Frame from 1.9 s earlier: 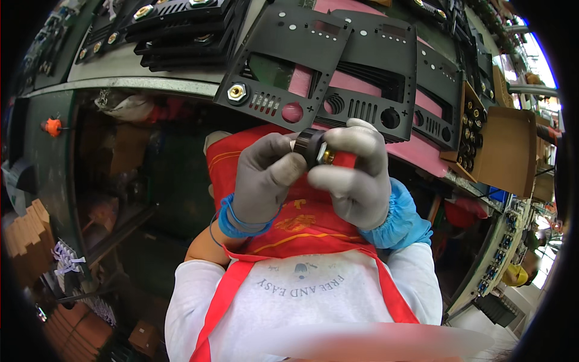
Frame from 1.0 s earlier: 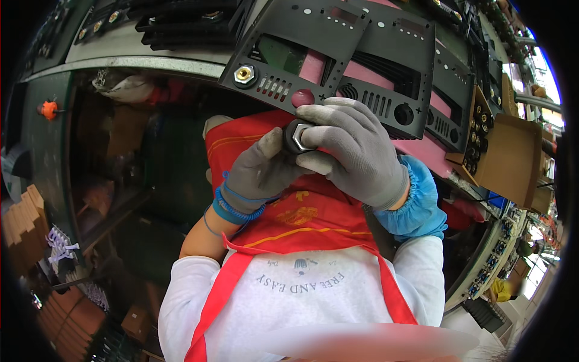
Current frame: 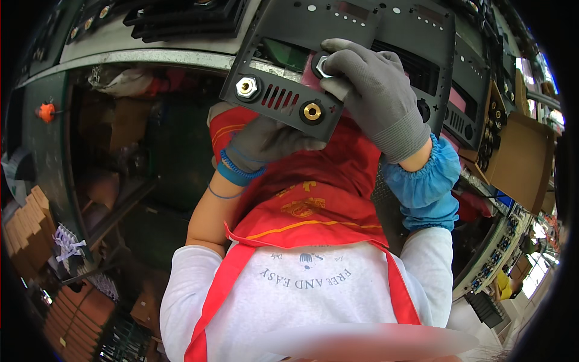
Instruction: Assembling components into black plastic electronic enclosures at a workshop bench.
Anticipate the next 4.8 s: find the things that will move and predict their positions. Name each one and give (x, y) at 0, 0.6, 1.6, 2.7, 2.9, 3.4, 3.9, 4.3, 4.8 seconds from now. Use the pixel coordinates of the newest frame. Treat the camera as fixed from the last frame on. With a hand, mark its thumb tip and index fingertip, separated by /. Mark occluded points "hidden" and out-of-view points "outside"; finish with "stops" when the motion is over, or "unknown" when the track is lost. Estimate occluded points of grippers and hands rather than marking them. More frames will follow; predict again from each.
black plastic front panel: (303, 51) (296, 44) (308, 53) (322, 54) (325, 54) (323, 52) outside outside outside
black socket with brass stud: (312, 112) (312, 95) (334, 110) (346, 111) (351, 114) (346, 111) (286, 23) outside outside
black collar with silver hex nut: (324, 66) (311, 94) (333, 111) (346, 111) (353, 114) (345, 112) (280, 16) outside outside
left hand: (275, 109)/(313, 109) (282, 81)/(315, 81) (300, 93)/(328, 101) (312, 96)/(341, 101) (320, 103)/(334, 99) (316, 96)/(343, 102) (333, 38)/(348, 8) outside outside
right hand: (328, 83)/(331, 67) (327, 117)/(316, 86) (347, 129)/(335, 111) (348, 136)/(340, 108) (360, 139)/(377, 110) (358, 132)/(355, 115) (319, 63)/outside outside outside

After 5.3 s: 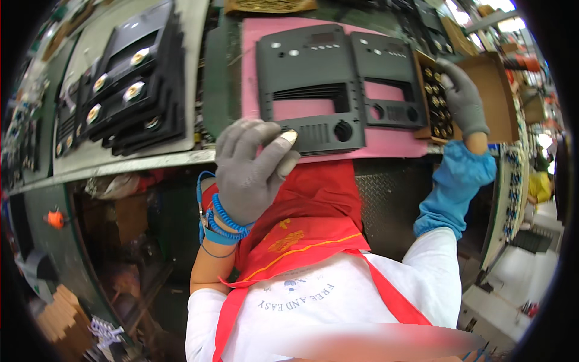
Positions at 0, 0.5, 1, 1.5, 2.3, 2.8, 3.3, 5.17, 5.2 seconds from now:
black plastic front panel: (308, 89) (315, 101) (261, 99) (236, 124) (232, 127) (232, 127) (232, 127) (232, 114) (234, 113)
black socket with brass stud: hidden hidden (437, 96) (357, 144) (240, 202) (243, 220) (245, 212) (224, 173) (225, 173)
black collar with silver hex nut: hidden hidden hidden hidden (250, 200) (252, 223) (250, 212) (222, 170) (224, 169)
left hand: (288, 153)/(288, 135) (298, 172)/(293, 164) (260, 166)/(262, 158) (258, 182)/(247, 166) (235, 216)/(236, 198) (221, 236)/(238, 211) (221, 213)/(258, 195) (207, 171)/(228, 156) (206, 172)/(228, 157)
right hand: (443, 73)/(439, 58) (424, 114)/(432, 104) (423, 100)/(437, 94) (348, 167)/(355, 107) (264, 213)/(246, 204) (285, 162)/(274, 148) (267, 230)/(253, 218) (239, 175)/(226, 168) (238, 176)/(226, 168)

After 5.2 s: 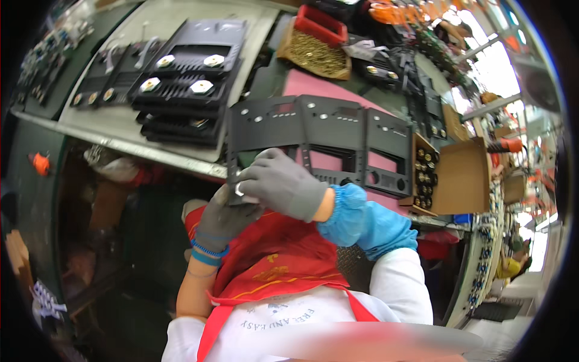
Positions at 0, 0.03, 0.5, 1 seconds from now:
black plastic front panel: (267, 145) (269, 144) (279, 144) (278, 132)
left hand: (224, 185)/(248, 179) (224, 186)/(247, 180) (228, 188)/(251, 182) (214, 177)/(236, 169)
right hand: (254, 199)/(244, 189) (253, 199)/(244, 188) (258, 197)/(253, 191) (239, 191)/(237, 180)

